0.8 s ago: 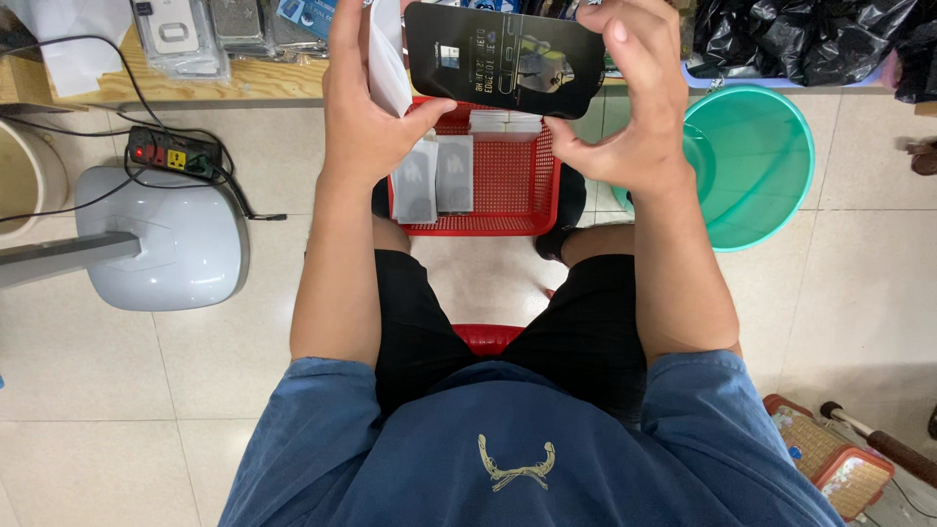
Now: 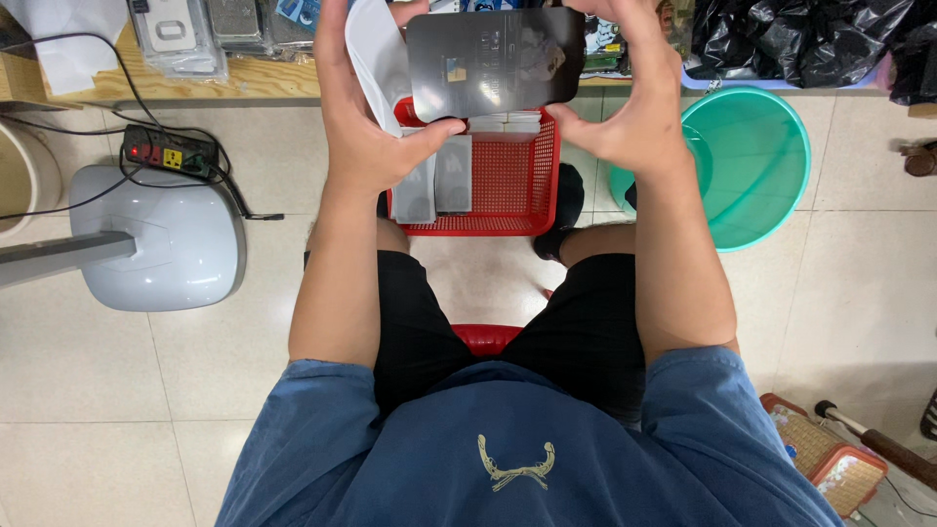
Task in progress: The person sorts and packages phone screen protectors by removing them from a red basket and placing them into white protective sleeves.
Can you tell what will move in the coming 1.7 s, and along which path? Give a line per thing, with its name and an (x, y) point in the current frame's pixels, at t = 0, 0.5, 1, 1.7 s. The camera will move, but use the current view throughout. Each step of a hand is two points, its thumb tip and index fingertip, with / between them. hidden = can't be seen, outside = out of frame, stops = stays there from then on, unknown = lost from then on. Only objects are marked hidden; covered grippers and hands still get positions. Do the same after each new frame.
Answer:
black printed screen protector: (493, 62) (592, 69) (598, 114) (584, 83)
white protective sleeve: (376, 62) (479, 81) (440, 67) (467, 84)
left hand: (465, 117)/outside (514, 144)/(466, 11) (481, 85)/(434, 8) (493, 95)/(473, 33)
right hand: (548, 95)/outside (663, 55)/outside (681, 54)/(631, 19) (664, 6)/outside

